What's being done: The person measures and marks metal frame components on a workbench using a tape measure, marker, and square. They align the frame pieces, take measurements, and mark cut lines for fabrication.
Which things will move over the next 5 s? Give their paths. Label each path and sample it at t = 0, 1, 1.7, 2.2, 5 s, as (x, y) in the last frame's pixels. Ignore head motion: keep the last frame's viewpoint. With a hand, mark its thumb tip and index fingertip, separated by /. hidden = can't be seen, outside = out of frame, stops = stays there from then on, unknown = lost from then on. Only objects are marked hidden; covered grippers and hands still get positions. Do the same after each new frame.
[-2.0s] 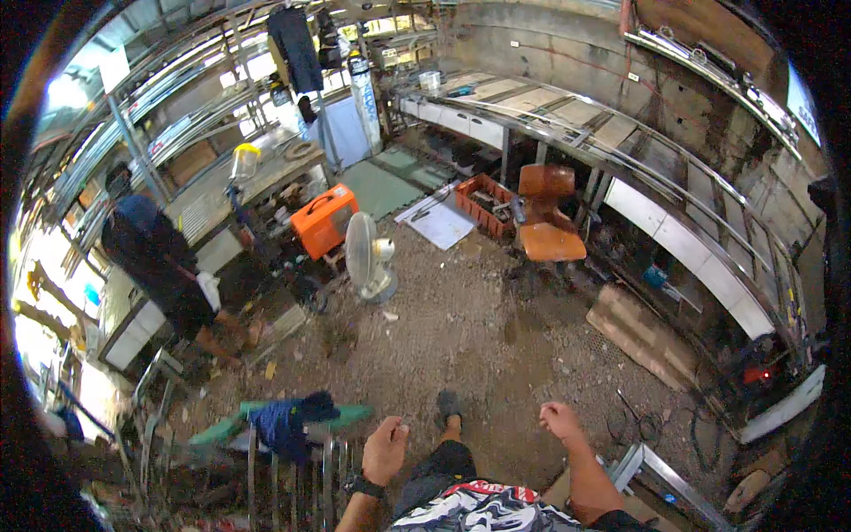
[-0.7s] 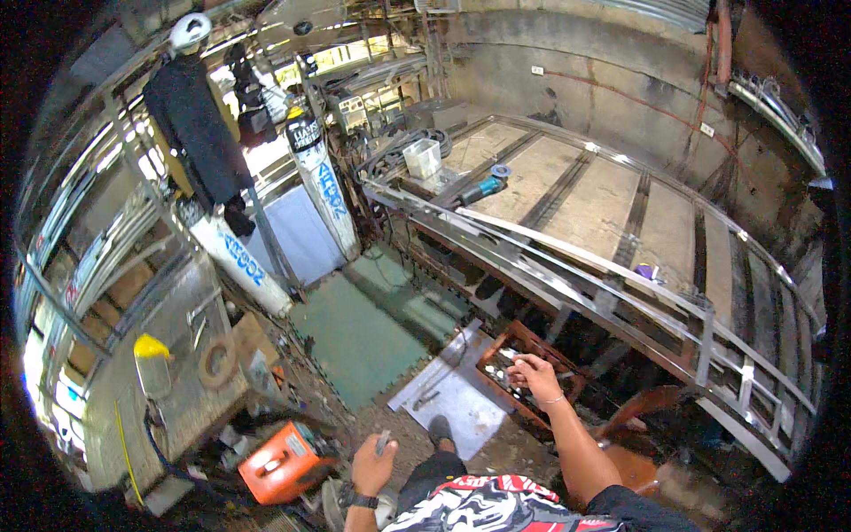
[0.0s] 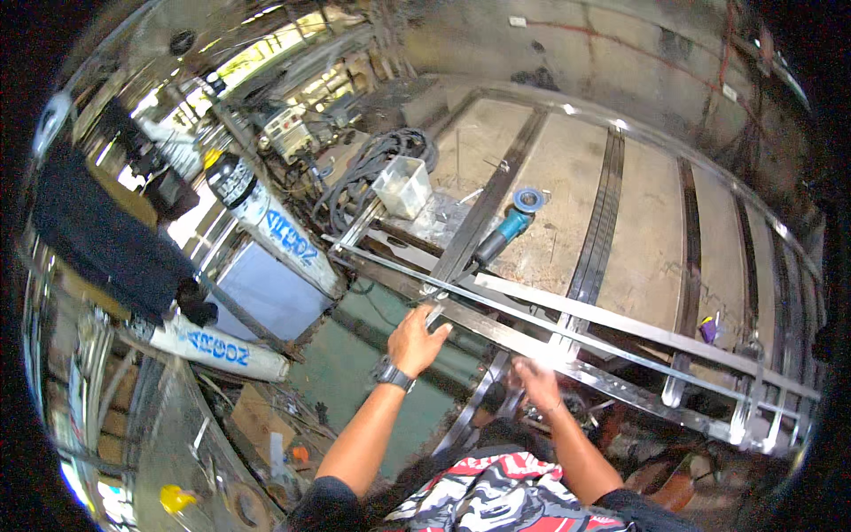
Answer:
teal angle grinder: (509, 229) (511, 221) (488, 221) (484, 235) (356, 401)
left hand: (448, 326)/(431, 310) (506, 251)/(492, 249) (470, 243)/(468, 241) (453, 248)/(451, 246) (373, 431)/(369, 427)
right hand: (516, 364)/(512, 362) (520, 314)/(520, 313) (466, 345)/(485, 328) (532, 434)/(544, 448) unknown

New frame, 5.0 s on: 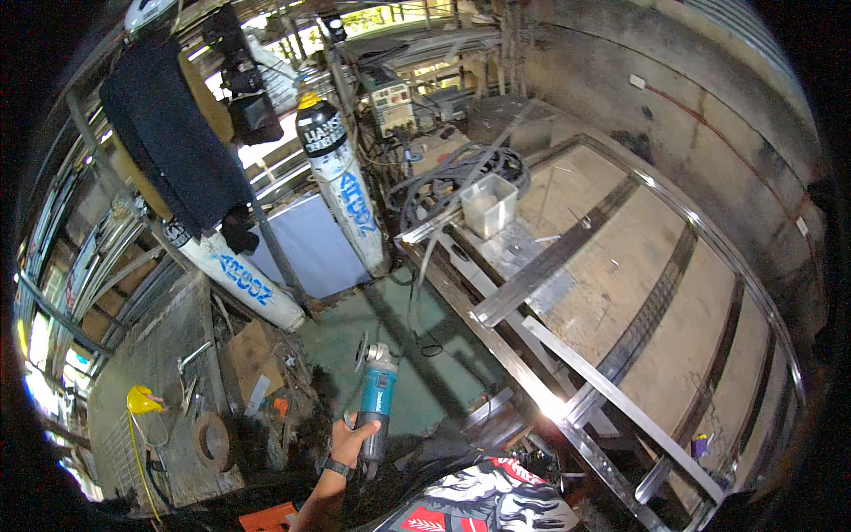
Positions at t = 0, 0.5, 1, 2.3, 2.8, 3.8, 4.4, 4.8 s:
teal angle grinder: (376, 395) (428, 395) (489, 394) (498, 413) (477, 416) (421, 415) (404, 415) (393, 414)
long thin flexible metal strip: hidden (756, 372) (720, 515) outside (634, 516) (594, 509) outside (718, 503)
left hand: (377, 425)/(374, 420) (421, 420)/(415, 420) (474, 421)/(458, 415) (480, 431)/(471, 419) (462, 439)/(443, 418) (404, 434)/(396, 427) (349, 386)/(353, 390) (380, 383)/(378, 387)

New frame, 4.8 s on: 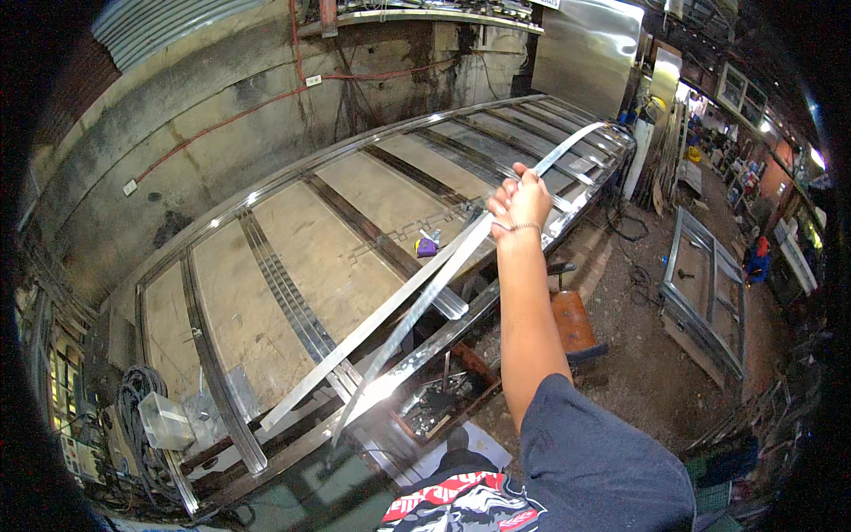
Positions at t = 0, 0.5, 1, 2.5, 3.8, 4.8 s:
teal angle grinder: outside outside outside (438, 404) (330, 349) (340, 341)
long thin flexible metal strip: (479, 233) (379, 247) (375, 291) (352, 384) stops
left hand: outside outside outside (425, 449)/(404, 442) (287, 511)/(286, 507) outside
right hand: (533, 169)/(519, 167) (509, 101)/(507, 102) (427, 233)/(426, 235) (469, 394)/(433, 394) (333, 325)/(315, 333) (345, 320)/(328, 311)

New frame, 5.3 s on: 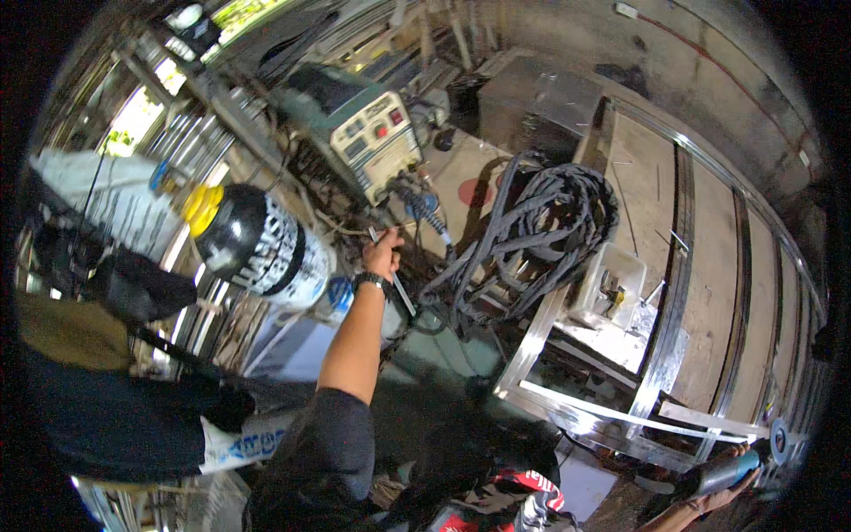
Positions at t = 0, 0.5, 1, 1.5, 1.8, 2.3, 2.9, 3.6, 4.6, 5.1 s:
teal angle grinder: (725, 472) (690, 509) (688, 511) (687, 506) (668, 524) outside (649, 530) (662, 517) stops
short flat metal strip: (392, 273) (402, 302) (413, 335) (426, 372) (554, 441) (646, 445) (686, 484) (693, 465) (698, 461) (704, 452)
left hand: (393, 231)/(397, 235) (389, 188)/(396, 180) (374, 196)/(385, 187) (448, 340)/(450, 333) (577, 425)/(583, 418) (641, 465)/(639, 460) (685, 484)/(684, 476) (694, 468)/(692, 460) (698, 463)/(696, 455) (705, 456)/(705, 450)
right hand: (752, 471)/(751, 455) (715, 513)/(709, 498) (703, 517)/(705, 494) (700, 519)/(705, 490) outside/(681, 513) outside (650, 524)/outside (659, 512)/(672, 523) stops

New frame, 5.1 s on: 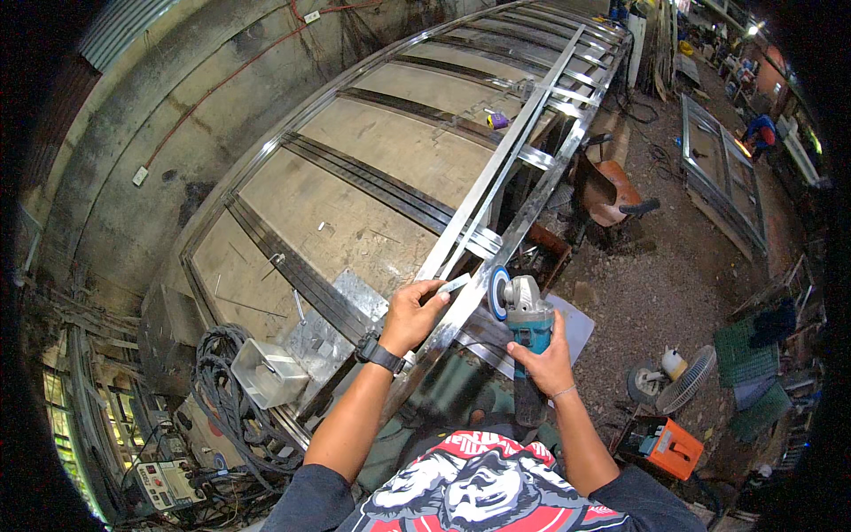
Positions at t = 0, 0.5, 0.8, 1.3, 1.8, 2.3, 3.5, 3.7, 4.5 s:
teal angle grinder: (529, 334) (515, 336) (511, 337) (464, 314) (365, 295) (350, 281) (354, 288) (356, 288) (360, 282)
short flat metal strip: (441, 290) (416, 303) (425, 289) (383, 393) hidden hidden hidden hidden (427, 286)
left hand: (444, 292)/(444, 284) (445, 296)/(442, 285) (430, 294)/(424, 282) (397, 384)/(392, 379) (397, 325)/(380, 330) (382, 313)/(356, 313) (385, 321)/(355, 324) (387, 322)/(359, 322) (435, 292)/(416, 285)
right hand: (510, 347)/(548, 306) (496, 353)/(534, 304) (500, 346)/(524, 307) (471, 284)/(454, 301) (368, 279)/(361, 301) (358, 288)/(367, 291) (550, 261)/(549, 249) (541, 255)/(540, 243) (536, 155)/(533, 151)

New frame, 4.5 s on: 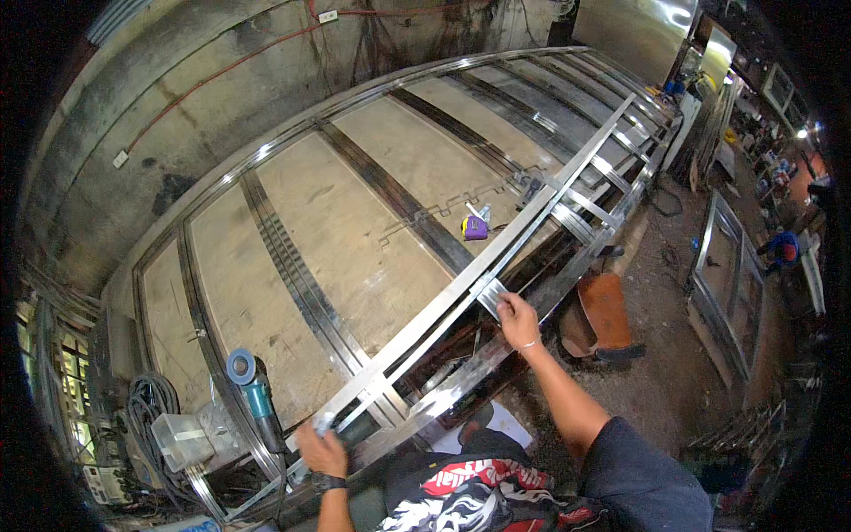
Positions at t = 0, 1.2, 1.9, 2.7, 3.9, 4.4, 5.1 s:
long thin flexible metal strip: (459, 309) (459, 309) (459, 309) (456, 325) (447, 334) stops
short flat metal strip: (323, 423) (405, 411) (404, 410) (331, 350) (324, 354) stops
white marker pen: (473, 210) (479, 202) (367, 288) (422, 311) (469, 348) (467, 339) (464, 334)
small metal offcut: (484, 211) hidden (372, 306) (371, 293) stops
left hand: (329, 433)/(311, 421) (425, 402)/(411, 389) (430, 398)/(415, 386) (352, 344)/(349, 330) (368, 430)/(350, 418) (361, 426)/(348, 413) (360, 429)/(347, 414)
right hand: (500, 304)/(501, 294) (487, 213)/(489, 204) (374, 298)/(376, 294) (423, 321)/(424, 325) (464, 350)/(466, 348) (466, 337)/(471, 339) (467, 336)/(471, 337)

